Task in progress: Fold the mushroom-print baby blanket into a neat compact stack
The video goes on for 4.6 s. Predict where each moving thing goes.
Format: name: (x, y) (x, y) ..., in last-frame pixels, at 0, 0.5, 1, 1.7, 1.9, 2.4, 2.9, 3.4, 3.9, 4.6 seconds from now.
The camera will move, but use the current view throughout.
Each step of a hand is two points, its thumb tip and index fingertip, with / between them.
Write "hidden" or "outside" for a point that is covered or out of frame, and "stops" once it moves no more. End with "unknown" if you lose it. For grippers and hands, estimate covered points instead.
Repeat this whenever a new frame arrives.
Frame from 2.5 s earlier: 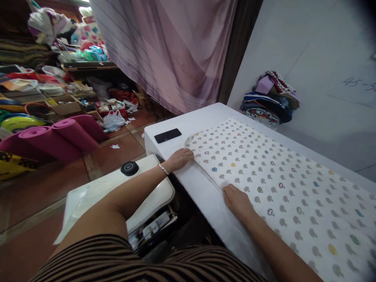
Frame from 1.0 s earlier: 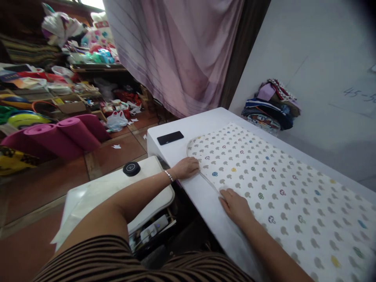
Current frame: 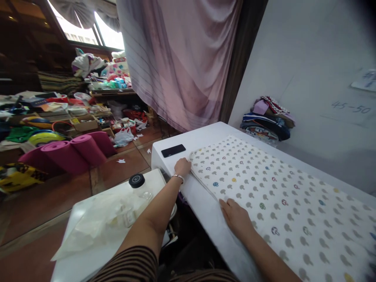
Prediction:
white mushroom-print baby blanket: (283, 201) (283, 201) (281, 199) (281, 199) (281, 198) (281, 199) (282, 197) (277, 190) (275, 187) (273, 186)
left hand: (189, 163)/(188, 165) (191, 155)/(188, 161) unknown
right hand: (224, 208)/(220, 202) (225, 209)/(220, 202) (225, 209)/(219, 202) (225, 209)/(219, 201) (225, 209)/(219, 201) (224, 210)/(217, 202) (224, 209)/(218, 202) (232, 182)/(226, 185) (211, 151)/(207, 147) (204, 152)/(201, 151)

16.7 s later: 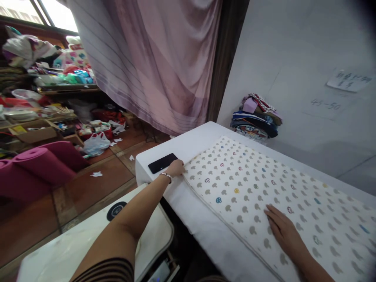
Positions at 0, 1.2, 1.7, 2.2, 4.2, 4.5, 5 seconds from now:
white mushroom-print baby blanket: (288, 206) (287, 204) (288, 204) (288, 206) (288, 205) (285, 198) (277, 187)
left hand: (183, 172)/(184, 171) (197, 159)/(199, 160) (197, 157)/(196, 158) (199, 158)/(195, 158) (192, 160)/(191, 159) stops
right hand: (270, 222)/(265, 212) (269, 223)/(263, 212) (269, 223)/(262, 212) (270, 223)/(263, 212) (208, 173)/(206, 165) (213, 168)/(210, 164) (220, 152)/(217, 153)

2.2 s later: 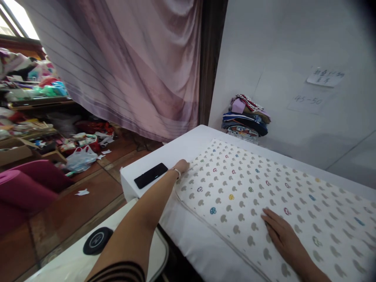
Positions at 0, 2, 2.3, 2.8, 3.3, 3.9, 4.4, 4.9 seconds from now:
white mushroom-print baby blanket: (286, 208) (285, 208) (281, 201) (272, 189) (267, 185) (263, 180) (267, 182) (267, 182)
left hand: (191, 165)/(187, 166) (184, 168)/(183, 167) stops
right hand: (269, 229)/(261, 217) (200, 181)/(198, 173) (206, 174)/(203, 170) (212, 156)/(210, 158) (207, 149)/(206, 150) unknown

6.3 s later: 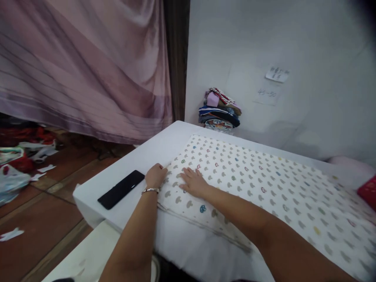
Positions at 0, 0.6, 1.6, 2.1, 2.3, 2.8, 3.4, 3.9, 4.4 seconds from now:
white mushroom-print baby blanket: (273, 193) (242, 186) (240, 179) (281, 203) (283, 204) (282, 206) (285, 206) stops
right hand: (180, 187)/(180, 175) outside/(341, 272) outside (314, 273)/(299, 247) (276, 262)/(261, 240) (227, 236)/(223, 233) (226, 233)/(224, 233) (228, 236)/(223, 237) (225, 239)/(223, 238)

